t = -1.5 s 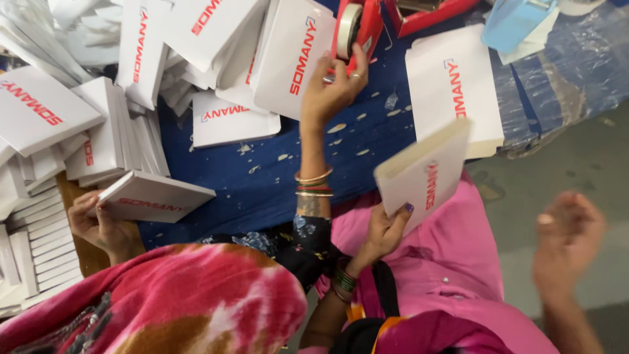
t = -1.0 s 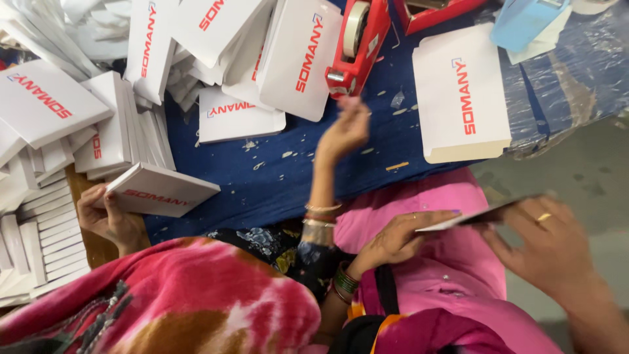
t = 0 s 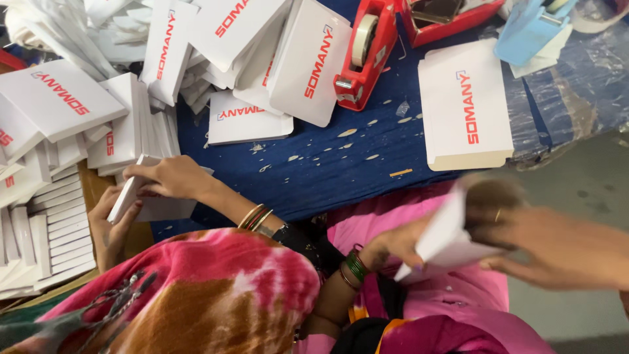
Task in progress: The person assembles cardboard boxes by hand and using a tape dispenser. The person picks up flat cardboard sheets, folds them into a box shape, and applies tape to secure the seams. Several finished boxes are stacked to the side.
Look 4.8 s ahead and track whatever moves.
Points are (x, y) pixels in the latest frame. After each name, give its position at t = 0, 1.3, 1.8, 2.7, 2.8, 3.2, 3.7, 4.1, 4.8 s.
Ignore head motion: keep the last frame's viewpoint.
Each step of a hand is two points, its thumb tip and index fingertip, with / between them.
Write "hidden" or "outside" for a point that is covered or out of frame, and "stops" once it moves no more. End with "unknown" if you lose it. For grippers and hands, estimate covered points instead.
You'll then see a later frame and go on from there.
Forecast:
white SOMANY cardboard box: (452, 234) (438, 193) (441, 197) (404, 203) (406, 201) (440, 214) (429, 216) (426, 219) (429, 226)
left hand: (424, 277)/(465, 216) (417, 207)/(418, 196) (420, 217)/(420, 205) (392, 212)/(392, 202) (392, 214)/(387, 199) (408, 234)/(404, 206) (401, 221)/(398, 189) (397, 220)/(382, 187) (387, 211)/(389, 193)
right hand: (487, 269)/(472, 238) (468, 194)/(464, 148) (442, 216)/(449, 201) (433, 241)/(435, 216) (430, 236)/(434, 220) (452, 214)/(456, 198) (452, 209)/(478, 181) (457, 215)/(477, 185) (484, 204)/(477, 188)

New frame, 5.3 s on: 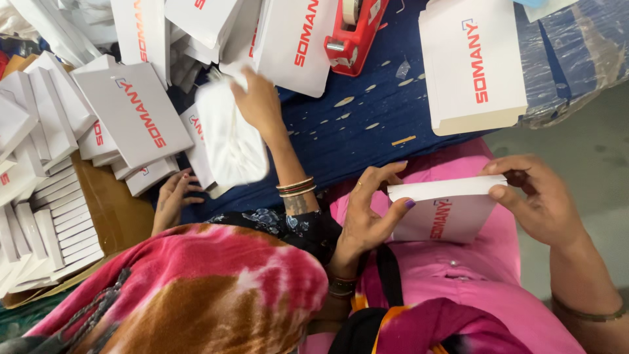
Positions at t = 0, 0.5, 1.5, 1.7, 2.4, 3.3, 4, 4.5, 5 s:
white SOMANY cardboard box: (444, 208) (455, 215) (451, 217) (454, 219) (407, 235) (424, 228) (429, 227) (435, 227) (432, 188)
red tape dispenser: (356, 28) (356, 28) (356, 28) (356, 28) (356, 28) (375, 41) stops
left hand: (410, 201)/(403, 172) (415, 201)/(426, 187) (418, 211)/(423, 189) (420, 210)/(425, 197) (384, 251)/(369, 257) (388, 242)/(371, 242) (146, 167)/(163, 149) (153, 174)/(143, 155) (413, 212)/(406, 216)
right hand: (495, 189)/(493, 173) (504, 198)/(496, 187) (499, 206)/(489, 193) (490, 218)/(488, 197) (372, 102)/(387, 64) (413, 41)/(407, 43) (425, 75)/(426, 81) (428, 110)/(423, 114) (460, 225)/(459, 214)

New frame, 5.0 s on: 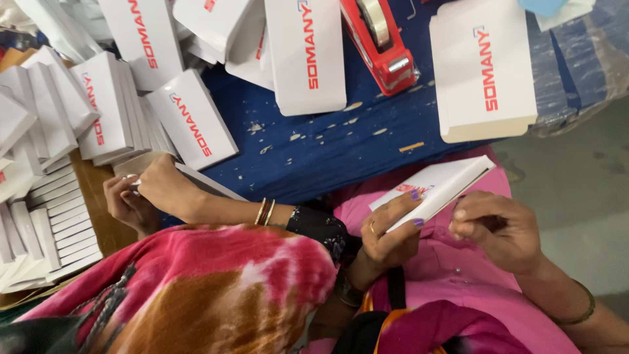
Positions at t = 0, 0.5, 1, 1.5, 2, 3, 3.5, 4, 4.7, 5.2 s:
white SOMANY cardboard box: (432, 191) (432, 190) (434, 193) (434, 198) (434, 225) (300, 58) stops
white SOMANY cardboard box: (484, 69) (484, 69) (484, 69) (484, 69) (484, 69) (484, 69) (474, 85) (497, 91) (463, 179) (480, 212)
left hand: (414, 216)/(409, 220) (425, 220)/(423, 222) (418, 213)/(402, 215) (407, 214)/(396, 210) (417, 238)/(415, 230) (402, 240)/(398, 229) (438, 248)/(445, 238) (431, 213)/(419, 184) (435, 220)/(440, 193) (455, 254)/(478, 196)
right hand: (461, 227)/(460, 217) (452, 208)/(449, 196) (433, 198)/(478, 132) (153, 182)/(131, 158) (117, 194)/(112, 175) (439, 69)/(452, 46) (473, 149)/(465, 118) (595, 133)/(597, 88) (462, 204)/(463, 183) (482, 236)/(469, 219)

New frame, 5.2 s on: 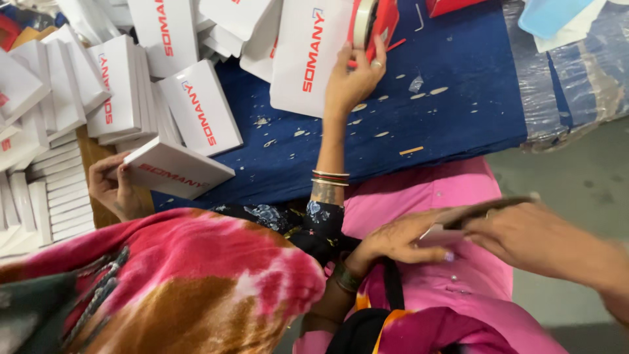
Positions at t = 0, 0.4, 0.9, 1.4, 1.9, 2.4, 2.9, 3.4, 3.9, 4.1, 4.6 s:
white SOMANY cardboard box: (472, 220) (469, 233) (437, 190) (450, 185) (432, 177) (438, 180) (419, 178) (427, 175) (456, 158) (465, 168) (465, 183)
left hand: (445, 261)/(472, 206) (402, 241)/(494, 207) (401, 213)/(442, 166) (415, 199)/(394, 145) (416, 185)/(405, 166) (426, 209)/(420, 177) (397, 180)/(398, 168) (410, 209)/(403, 185) (409, 201)/(404, 181) (409, 202)/(411, 187) (411, 220)/(418, 189)
right hand: (473, 246)/(462, 228) (500, 253)/(479, 245) (545, 191)/(519, 133) (494, 198)/(461, 153) (441, 184)/(448, 148) (435, 197)/(437, 177) (427, 222)/(425, 187) (436, 188)/(444, 168) (451, 180)/(460, 159) (460, 182)/(466, 156) (468, 190)/(472, 159)

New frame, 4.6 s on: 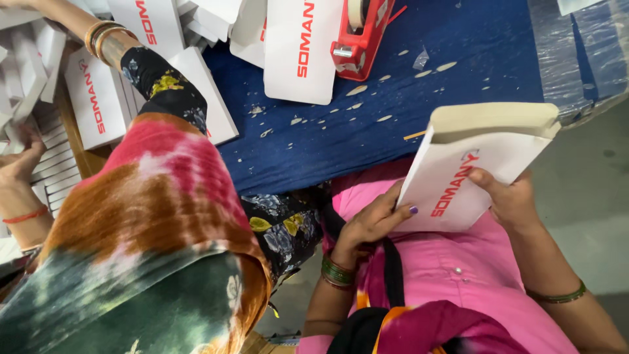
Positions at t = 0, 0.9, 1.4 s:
white SOMANY cardboard box: (470, 169) (454, 203) (444, 208)
left hand: (415, 209)/(421, 177) (417, 206)/(413, 189) (399, 190)/(401, 176)
right hand: (473, 177)/(478, 145) (491, 197)/(502, 179) (504, 185)/(503, 166)

